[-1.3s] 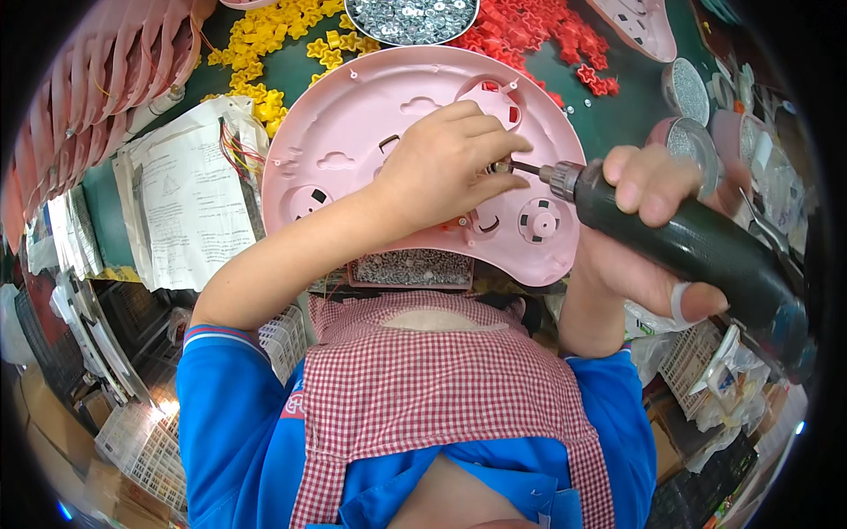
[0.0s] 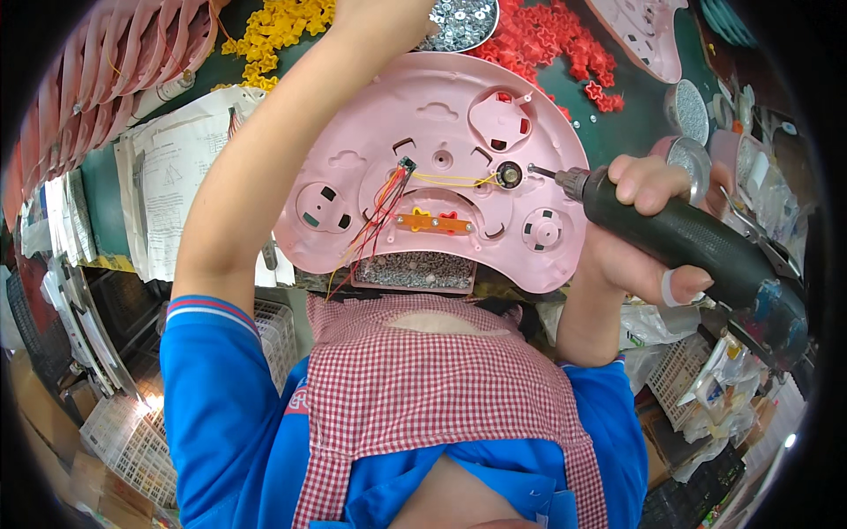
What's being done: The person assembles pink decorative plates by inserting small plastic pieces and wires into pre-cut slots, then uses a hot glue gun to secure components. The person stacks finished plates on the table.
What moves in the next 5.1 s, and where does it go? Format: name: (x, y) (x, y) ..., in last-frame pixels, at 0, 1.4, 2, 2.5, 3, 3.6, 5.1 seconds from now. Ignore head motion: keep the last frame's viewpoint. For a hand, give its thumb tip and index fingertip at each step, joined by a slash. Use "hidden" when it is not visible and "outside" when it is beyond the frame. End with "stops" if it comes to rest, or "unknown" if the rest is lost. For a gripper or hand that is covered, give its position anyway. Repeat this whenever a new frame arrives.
black electric screwdriver: (688, 242) (671, 268) (668, 258) (653, 226) (714, 292) (678, 208) (678, 208)
pink plastic plate: (434, 161) (434, 161) (434, 161) (434, 161) (435, 166) (414, 168) (414, 168)
orange circuit board with wires and speaker: (430, 218) (430, 218) (430, 218) (430, 218) (430, 218) (384, 246) (410, 224)
left hand: (430, 25)/(414, 19) (481, 195)/(489, 181) (475, 193)/(492, 163) (476, 210)/(486, 190) (350, 185)/(350, 122) (382, 263)/(387, 248) (366, 211)/(370, 190)
right hand: (700, 332)/(722, 165) (669, 370)/(704, 166) (676, 358)/(704, 163) (610, 267)/(604, 100) (736, 320)/(738, 224) (413, 228)/(391, 198) (463, 165)/(433, 154)

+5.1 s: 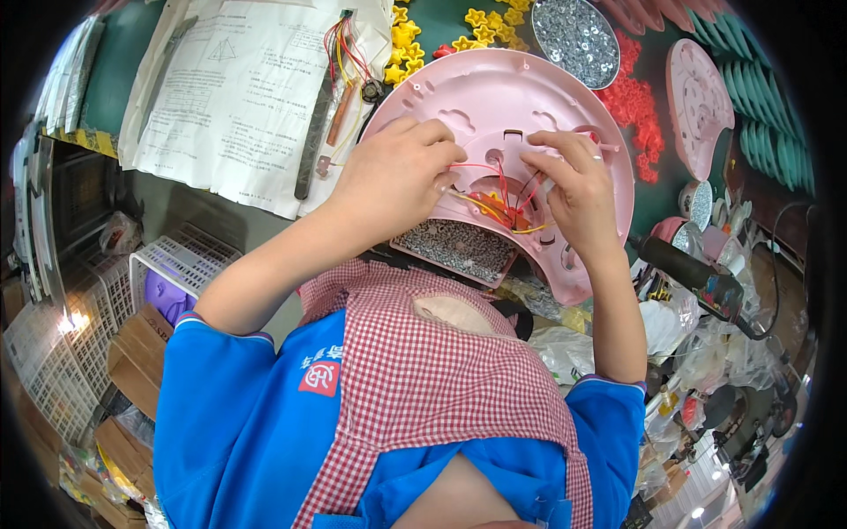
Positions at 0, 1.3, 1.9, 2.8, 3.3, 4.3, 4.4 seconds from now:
orange circuit board with wires and speaker: (496, 205) (519, 212) (478, 187) (489, 209) (490, 207) hidden hidden
left hand: (447, 176)/(459, 158) (512, 205)/(527, 185) (477, 193)/(479, 175) (486, 228)/(514, 170) (488, 229)/(516, 159) unknown
right hand: (546, 173)/(529, 152) (539, 210)/(543, 202) (495, 195)/(501, 183) (579, 221)/(568, 190) (573, 222)/(565, 191) (667, 173)/(664, 157) (667, 144)/(666, 134)

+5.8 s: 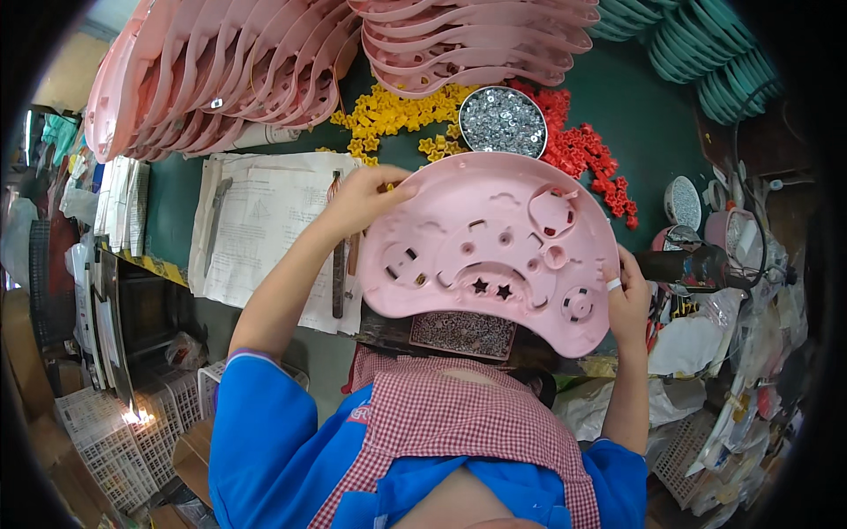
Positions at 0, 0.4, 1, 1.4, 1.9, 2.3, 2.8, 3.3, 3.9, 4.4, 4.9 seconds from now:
orange circuit board with wires and speaker: (351, 251) (351, 251) (351, 251) (351, 251) (351, 251) (351, 251) (351, 251) (351, 251) (351, 251) (309, 240) (416, 241)
red plastic star: hidden hidden hidden (541, 204) (493, 291) stops
left hand: (411, 192)/(412, 187) (422, 153)/(426, 137) (459, 295)/(472, 292) (460, 291)/(480, 283) (450, 342)/(459, 333) (476, 287)/(476, 282) (469, 279)/(475, 274) (475, 278)/(475, 270) (334, 226)/(329, 223) (212, 216)/(220, 197) (326, 131)/(355, 124)
right hand: (606, 262)/(609, 245) (607, 262)/(613, 235) (579, 172)/(576, 159) (554, 215)/(548, 201) (504, 295)/(499, 280) (487, 354)/(483, 342) (503, 279)/(499, 272) (512, 278)/(506, 267) (525, 279)/(520, 271) (509, 289)/(511, 281) (507, 289)/(510, 280)

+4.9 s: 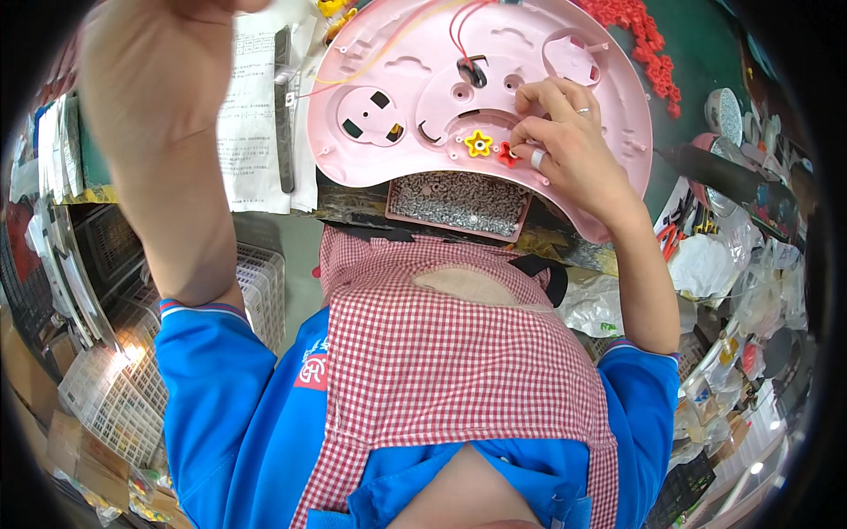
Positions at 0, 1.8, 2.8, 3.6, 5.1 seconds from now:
black electric screwdriver: (735, 181) (719, 213) (648, 281) (678, 285) (702, 256)
orange circuit board with wires and speaker: (397, 33) (512, 111) (423, 133) (415, 140) (503, 153)
right hand: (523, 151)/(528, 140) (702, 206)/(722, 165) (606, 315)/(643, 180) (673, 374)/(721, 207) (700, 330)/(725, 148)

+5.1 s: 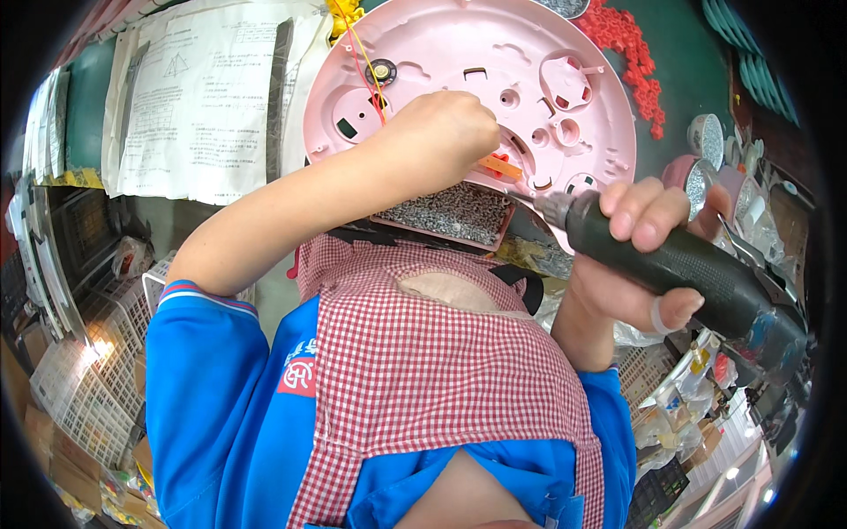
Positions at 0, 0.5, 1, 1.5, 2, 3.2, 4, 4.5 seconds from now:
black electric screwdriver: (682, 267) (639, 210) (669, 248) (633, 208) (610, 186) (660, 298) (687, 247) (672, 220)
orange circuit board with wires and speaker: (490, 163) (489, 165) (500, 169) (471, 155) (465, 154) (477, 157) stops
left hand: (470, 154)/(464, 150) (473, 151)/(473, 149) (481, 188)/(477, 170) (444, 176)/(450, 142) (446, 173)/(452, 138) (468, 234)/(471, 223) (355, 93)/(359, 76) (381, 87)/(381, 72)
right hand: (681, 334)/(709, 170) (584, 212)/(609, 88) (692, 343)/(721, 149) (596, 247)/(609, 87) (571, 221)/(566, 87) (652, 396)/(702, 209) (685, 317)/(706, 161) (621, 225)/(614, 110)

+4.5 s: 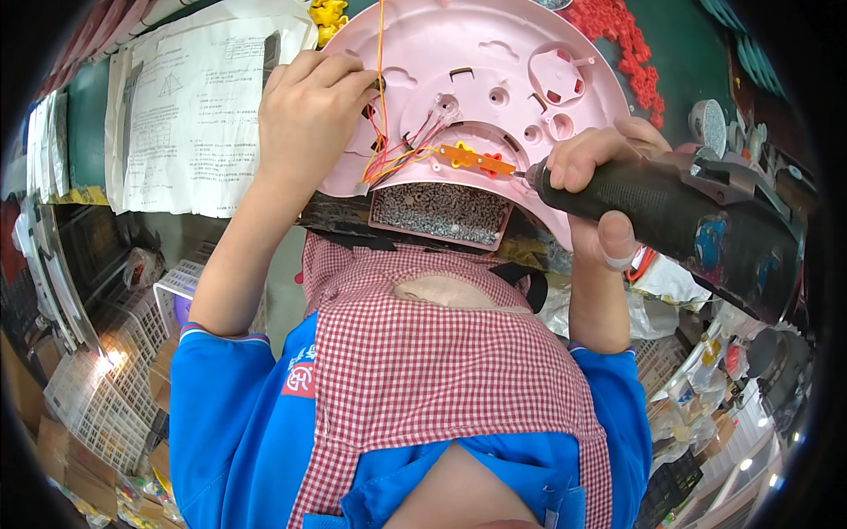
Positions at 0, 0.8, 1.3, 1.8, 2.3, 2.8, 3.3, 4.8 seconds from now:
black electric screwdriver: (668, 218) (691, 221) (707, 267) (702, 259) (696, 252) (692, 248) stops
orange circuit board with wires and speaker: (467, 159) (476, 163) (482, 171) (428, 7) stops
left hand: (371, 94)/(369, 79) (452, 131)/(457, 110) (548, 132)/(552, 124) outside/(655, 79) outside/(697, 108) outside/(636, 74) outside/(641, 73) outside/(640, 90)
right hand: (612, 228)/(606, 104) (688, 260)/(691, 105) (697, 311)/(721, 181) (696, 277)/(709, 173) (683, 267)/(697, 169) (678, 262)/(692, 165) (675, 256)/(689, 163) (654, 294)/(653, 142)

